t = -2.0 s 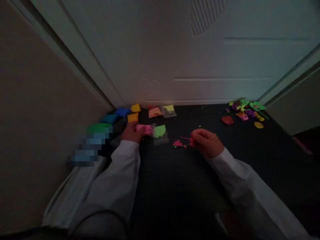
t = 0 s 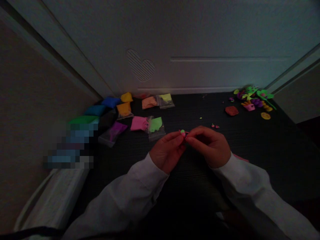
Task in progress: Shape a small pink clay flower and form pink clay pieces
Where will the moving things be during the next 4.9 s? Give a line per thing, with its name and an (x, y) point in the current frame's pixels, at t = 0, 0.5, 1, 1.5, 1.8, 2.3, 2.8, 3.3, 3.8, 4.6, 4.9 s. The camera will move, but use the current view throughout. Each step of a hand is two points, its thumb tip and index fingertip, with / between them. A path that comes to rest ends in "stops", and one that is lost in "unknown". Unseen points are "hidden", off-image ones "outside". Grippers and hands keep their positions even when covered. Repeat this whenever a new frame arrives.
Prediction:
pink clay flower cluster with green leaves: hidden hidden hidden hidden hidden hidden hidden hidden (178, 138) (177, 132) (181, 131)
small pink clay bud with green base: (183, 133) (183, 133) (183, 135) (182, 134) (179, 132) (180, 132) (184, 135) (187, 137) (195, 128) (196, 128) (185, 138)
left hand: (182, 137)/(182, 134) (184, 137)/(184, 133) (185, 139)/(183, 134) (185, 139)/(181, 134) (182, 136)/(180, 132) (181, 136)/(182, 132) (183, 138)/(185, 134) (186, 140)/(186, 140) (177, 140)/(179, 135) (178, 135)/(172, 119) (176, 135)/(177, 124)
right hand: (188, 141)/(187, 138) (189, 139)/(188, 137) (189, 139)/(190, 136) (190, 140)/(185, 136) (191, 139)/(185, 133) (190, 144)/(184, 136) (188, 140)/(183, 131) (189, 143)/(187, 138) (196, 133)/(196, 128) (195, 135)/(195, 128) (187, 143)/(187, 137)

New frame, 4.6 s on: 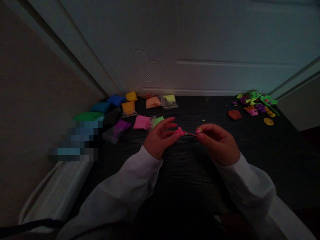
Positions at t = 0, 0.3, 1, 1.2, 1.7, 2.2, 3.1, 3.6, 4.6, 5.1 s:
pink clay flower cluster with green leaves: (180, 133) (183, 132) (185, 136) (185, 136) (186, 138) (186, 138) (186, 142) (185, 143) (170, 144) (172, 146)
small pink clay bud with green base: (199, 130) (188, 139) (187, 143) (188, 143) (188, 146) (188, 145) hidden hidden hidden hidden
left hand: (180, 136)/(175, 119) (179, 135)/(180, 125) (183, 139)/(181, 127) (183, 140)/(180, 126) (184, 143)/(181, 128) (182, 139)/(182, 128) (183, 143)/(182, 132) (182, 143)/(180, 126) (167, 124)/(181, 128) (164, 124)/(183, 127)
right hand: (198, 137)/(198, 130) (189, 144)/(189, 138) (190, 147)/(187, 141) (189, 148)/(187, 142) (188, 148)/(197, 141) (187, 149)/(194, 135) (185, 153)/(186, 131) (184, 155)/(182, 135) (187, 146)/(183, 136) (179, 155)/(176, 145)

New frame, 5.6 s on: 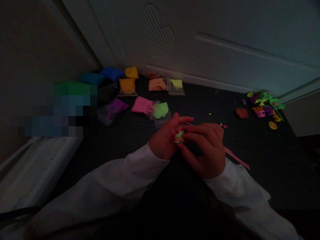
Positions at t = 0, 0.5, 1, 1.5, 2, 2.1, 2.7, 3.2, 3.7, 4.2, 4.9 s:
pink clay flower cluster with green leaves: (178, 137) (180, 137) (178, 136) (188, 128) (186, 127) (186, 127) (184, 131) (186, 137) (184, 133) (186, 133) (187, 134)
left hand: (177, 113)/(194, 118) (181, 117)/(193, 119) (174, 113)/(190, 117) (185, 127)/(190, 118) (178, 115)/(187, 120) (174, 113)/(186, 120) (186, 135)/(186, 123) (190, 144)/(191, 125) (187, 139)/(186, 121) (185, 138)/(184, 126) (187, 138)/(186, 129)
right hand: (183, 146)/(184, 136) (183, 145)/(183, 136) (183, 143)/(182, 134) (195, 134)/(193, 127) (203, 127)/(203, 119) (204, 126)/(204, 118) (208, 127)/(205, 120) (194, 141)/(189, 131) (192, 139)/(187, 130) (220, 124)/(222, 122) (221, 124)/(221, 123)

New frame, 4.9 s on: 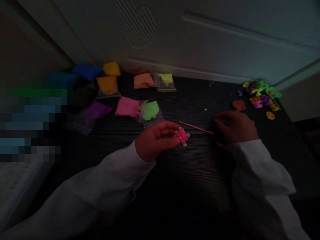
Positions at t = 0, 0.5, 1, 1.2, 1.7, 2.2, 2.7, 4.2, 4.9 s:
left hand: (181, 141)/(180, 130) (180, 143)/(181, 131) (182, 140)/(183, 132) (182, 140)/(183, 132) (182, 141)/(182, 132) (182, 141)/(183, 132) (179, 139)/(183, 129) (176, 136)/(177, 130) (175, 134)/(177, 128)
right hand: (218, 120)/(217, 118) (219, 120)/(216, 118) (210, 123)/(208, 119) (197, 140)/(194, 134) (190, 141)/(188, 136) (195, 137)/(193, 132) (192, 136)/(193, 132) (186, 149)/(186, 126) (188, 148)/(186, 124)

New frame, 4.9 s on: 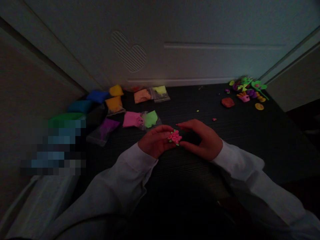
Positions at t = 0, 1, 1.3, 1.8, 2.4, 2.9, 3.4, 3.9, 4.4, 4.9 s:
pink clay flower cluster with green leaves: (175, 137) (172, 129) (175, 130) (177, 131) (177, 131) (178, 131) (177, 131) (176, 132) (171, 132) (171, 137)
tiny pink clay bud: (214, 119) (189, 133) (179, 137) (178, 137) (179, 137) hidden hidden hidden hidden hidden
left hand: (171, 134)/(172, 130) (168, 131)/(167, 125) (171, 134)/(169, 126) (174, 135)/(170, 128) (174, 135)/(171, 128) (175, 139)/(171, 127) (176, 140)/(171, 127) (174, 134)/(170, 127) (172, 135)/(169, 127) (168, 138)/(169, 126)
right hand: (183, 145)/(179, 125) (191, 137)/(190, 132) (183, 143)/(181, 138) (182, 144)/(182, 138) (182, 142)/(182, 136) (183, 142)/(183, 137) (184, 142)/(183, 136) (183, 140)/(182, 135) (188, 134)/(187, 129) (187, 134)/(186, 131)

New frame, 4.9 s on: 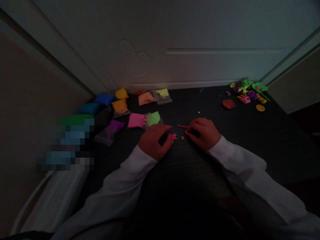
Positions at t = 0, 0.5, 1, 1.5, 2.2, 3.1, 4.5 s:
bag of pink clay: (137, 121) (135, 117) (137, 110) (158, 115) (161, 120) (162, 127) (157, 124)
left hand: (170, 137)/(172, 127) (150, 123)/(147, 124) (140, 118)/(140, 118) (164, 134)/(165, 128) (166, 137)/(169, 137) (163, 128)/(164, 119) (158, 122)/(159, 117)
right hand: (189, 135)/(187, 131) (188, 136)/(187, 131) (191, 129)/(188, 121) (167, 130)/(166, 124) (176, 127)/(173, 125) (175, 129)/(169, 123) (174, 128)/(171, 125)

